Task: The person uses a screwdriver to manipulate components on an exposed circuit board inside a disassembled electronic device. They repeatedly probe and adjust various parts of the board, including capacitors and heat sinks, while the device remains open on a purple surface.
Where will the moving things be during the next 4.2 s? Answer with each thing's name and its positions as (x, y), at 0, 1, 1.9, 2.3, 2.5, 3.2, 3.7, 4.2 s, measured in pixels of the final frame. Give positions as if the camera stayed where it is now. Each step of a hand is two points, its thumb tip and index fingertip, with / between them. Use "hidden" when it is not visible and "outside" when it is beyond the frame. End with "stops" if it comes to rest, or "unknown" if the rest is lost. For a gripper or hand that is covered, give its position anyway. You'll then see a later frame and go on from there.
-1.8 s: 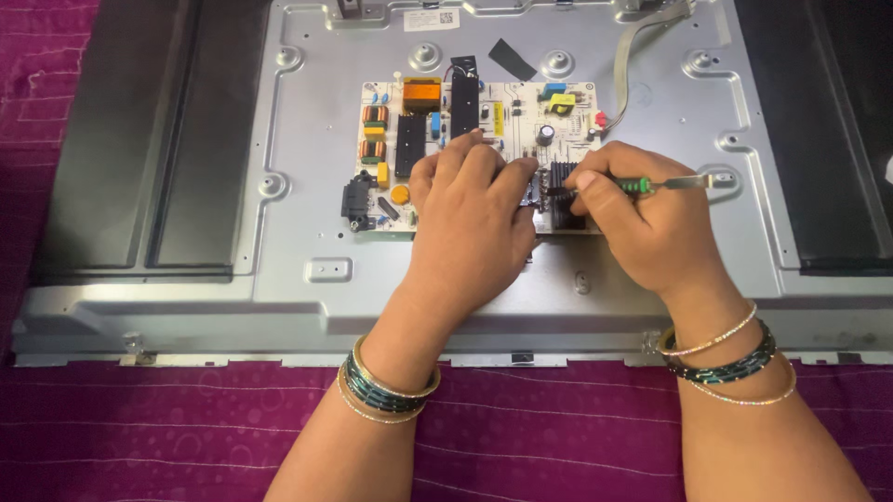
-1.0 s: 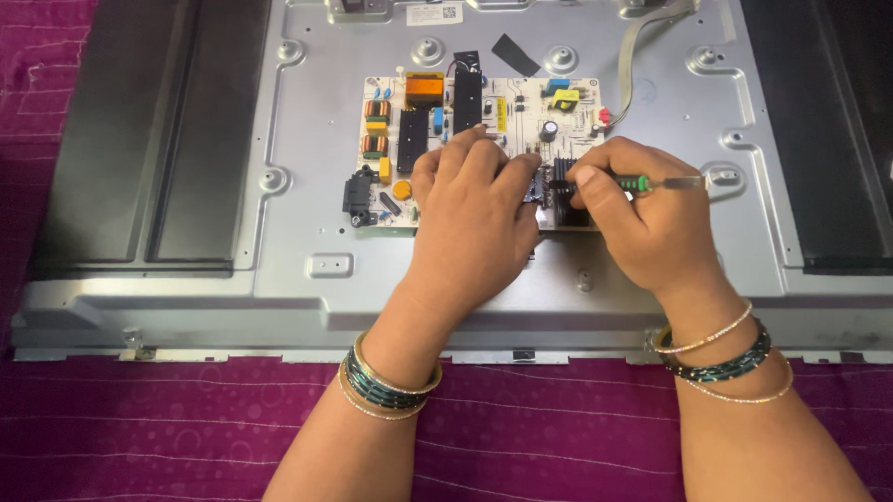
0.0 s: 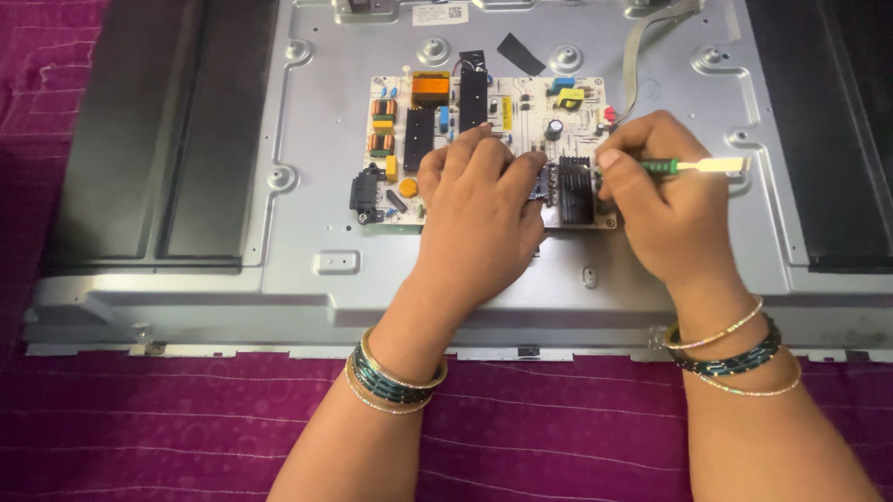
green-handled metal pry tool (screwdriver): (652, 166) (625, 182) (632, 181) (637, 188) (629, 188) (630, 185) (632, 176) (614, 173)
left hand: (533, 206)/(539, 158) (532, 209)/(539, 155) (539, 209)/(541, 150) (655, 456)/(673, 397) (596, 411)/(608, 357) (477, 449)/(493, 382) (510, 396)/(538, 324) (497, 209)/(520, 161)
right hand: (611, 153)/(608, 157) (589, 168)/(598, 172) (595, 164)/(603, 171) (598, 172)/(606, 180) (592, 170)/(602, 177) (592, 170)/(602, 176) (600, 167)/(603, 162) (590, 173)/(594, 159)

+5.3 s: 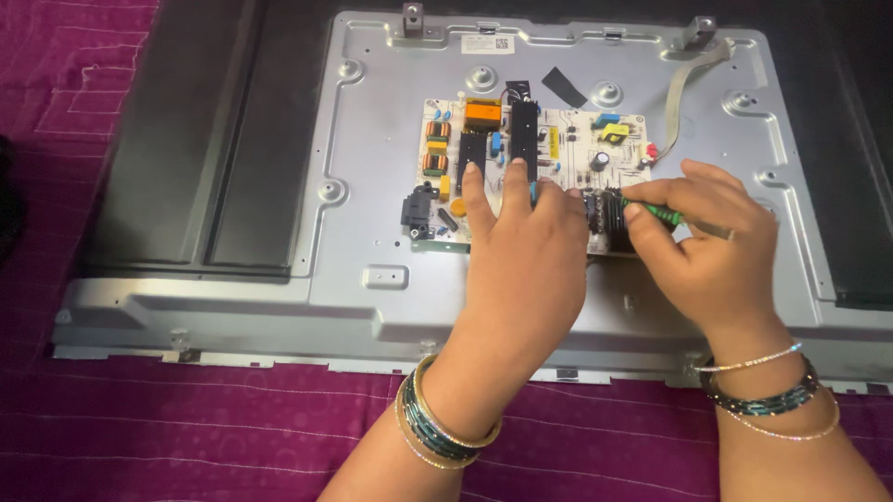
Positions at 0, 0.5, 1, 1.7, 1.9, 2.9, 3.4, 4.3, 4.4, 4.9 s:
green-handled metal pry tool (screwdriver): (656, 211) (650, 212) (659, 202) (667, 196) (650, 201) (647, 204) (671, 191) (675, 207) (676, 205) (682, 204)
left hand: (565, 235)/(562, 196) (565, 236)/(567, 194) (563, 235)/(571, 188) (559, 237)/(571, 190) (559, 235)/(570, 189) (561, 234)/(571, 188) (552, 240)/(571, 188) (584, 250)/(581, 202) stops
right hand: (632, 201)/(634, 199) (626, 209)/(629, 199) (636, 199)/(637, 187) (642, 191)/(643, 177) (629, 201)/(628, 183) (629, 208)/(619, 187) (644, 189)/(644, 177) (636, 205)/(637, 214) (640, 205)/(637, 214) (645, 195)/(646, 202)

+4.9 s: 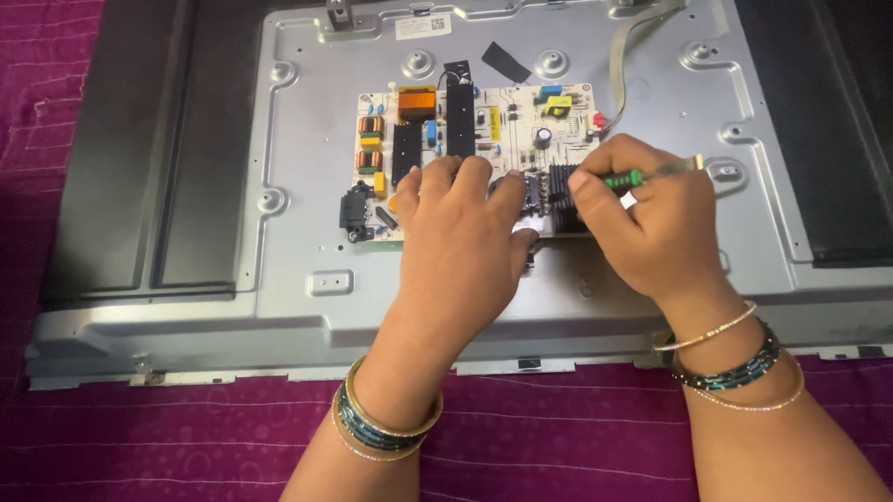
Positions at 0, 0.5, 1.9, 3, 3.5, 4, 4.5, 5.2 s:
green-handled metal pry tool (screwdriver): (618, 181) (616, 180) (633, 168) (634, 166) (616, 176) (626, 170) (611, 177) (618, 172)
right hand: (579, 176)/(584, 182) (576, 181)/(579, 189) (590, 162)/(588, 173) (590, 158)/(590, 167) (576, 175)/(581, 176) (583, 160)/(586, 170) (572, 172)/(577, 172) (585, 169)/(576, 162)

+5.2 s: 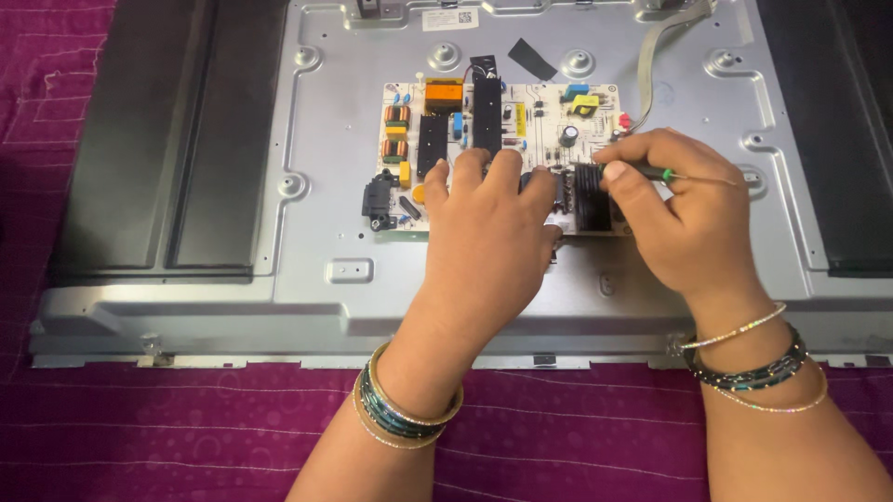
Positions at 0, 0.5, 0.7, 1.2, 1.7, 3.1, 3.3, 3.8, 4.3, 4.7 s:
green-handled metal pry tool (screwdriver): (647, 172) (635, 177) (638, 175) (645, 175) (632, 182) (635, 179) (629, 180) (640, 169) (626, 177) (623, 181)
left hand: (552, 232)/(543, 189) (553, 234)/(544, 188) (553, 232)/(545, 186) (554, 231)/(543, 185) (553, 234)/(545, 184) (547, 243)/(540, 170) stops
right hand: (615, 167)/(604, 160) (606, 173)/(598, 168) (601, 171)/(599, 165) (610, 171)/(604, 163) (599, 171)/(595, 173) (606, 168)/(597, 163) (607, 169)/(597, 167) (618, 162)/(609, 157) (605, 177)/(599, 162) (599, 181)/(593, 168)

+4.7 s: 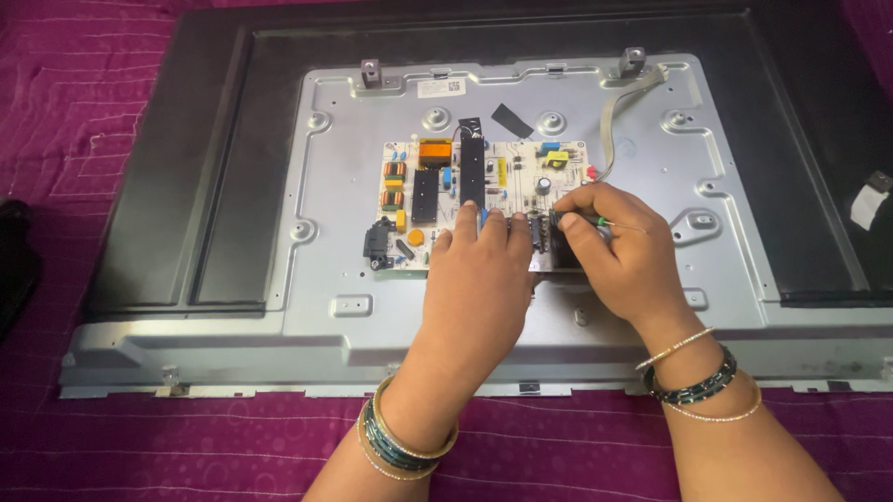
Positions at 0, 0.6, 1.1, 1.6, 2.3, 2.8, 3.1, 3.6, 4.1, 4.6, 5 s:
green-handled metal pry tool (screwdriver): (592, 219) (593, 215) (585, 220) (591, 213) (594, 229) (582, 238) (581, 239) (582, 232) (576, 239) (570, 222) (553, 225)
left hand: (528, 275)/(516, 214) (530, 279)/(516, 215) (528, 271)/(517, 212) (529, 276)/(517, 212) (441, 255)/(416, 203) (441, 259)/(415, 204) (442, 258)/(415, 199) (440, 259)/(418, 201) (443, 259)/(416, 202) (443, 256)/(419, 202) (447, 252)/(421, 204)
right hand: (571, 219)/(565, 208) (571, 215)/(565, 203) (565, 220)/(560, 208) (570, 212)/(563, 204) (563, 228)/(561, 224) (553, 237)/(550, 241) (550, 238)/(549, 241) (552, 225)/(545, 230) (548, 238)/(542, 240) (556, 224)/(539, 212) (540, 227)/(544, 216)

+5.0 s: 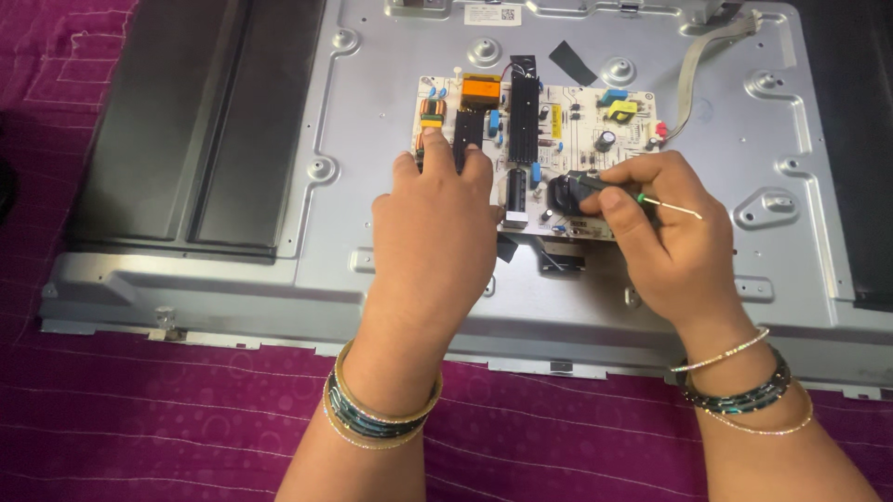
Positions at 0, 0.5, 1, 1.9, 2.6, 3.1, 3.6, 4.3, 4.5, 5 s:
green-handled metal pry tool (screwdriver): (622, 191) (614, 185) (599, 185) (589, 181) (575, 190) (590, 169) (599, 166) (604, 162) (604, 163) (630, 153)
left hand: (494, 212)/(470, 155) (492, 208)/(469, 162) (557, 237)/(533, 149) (544, 236)/(538, 155) stops
right hand: (609, 192)/(611, 180) (604, 190)/(604, 168) (604, 189)/(599, 174) (593, 192)/(590, 176) (584, 206)/(573, 178) (596, 188)/(591, 156) (613, 176)/(600, 150) (623, 168)/(605, 148) (618, 172)/(603, 147) (659, 158)/(632, 145)

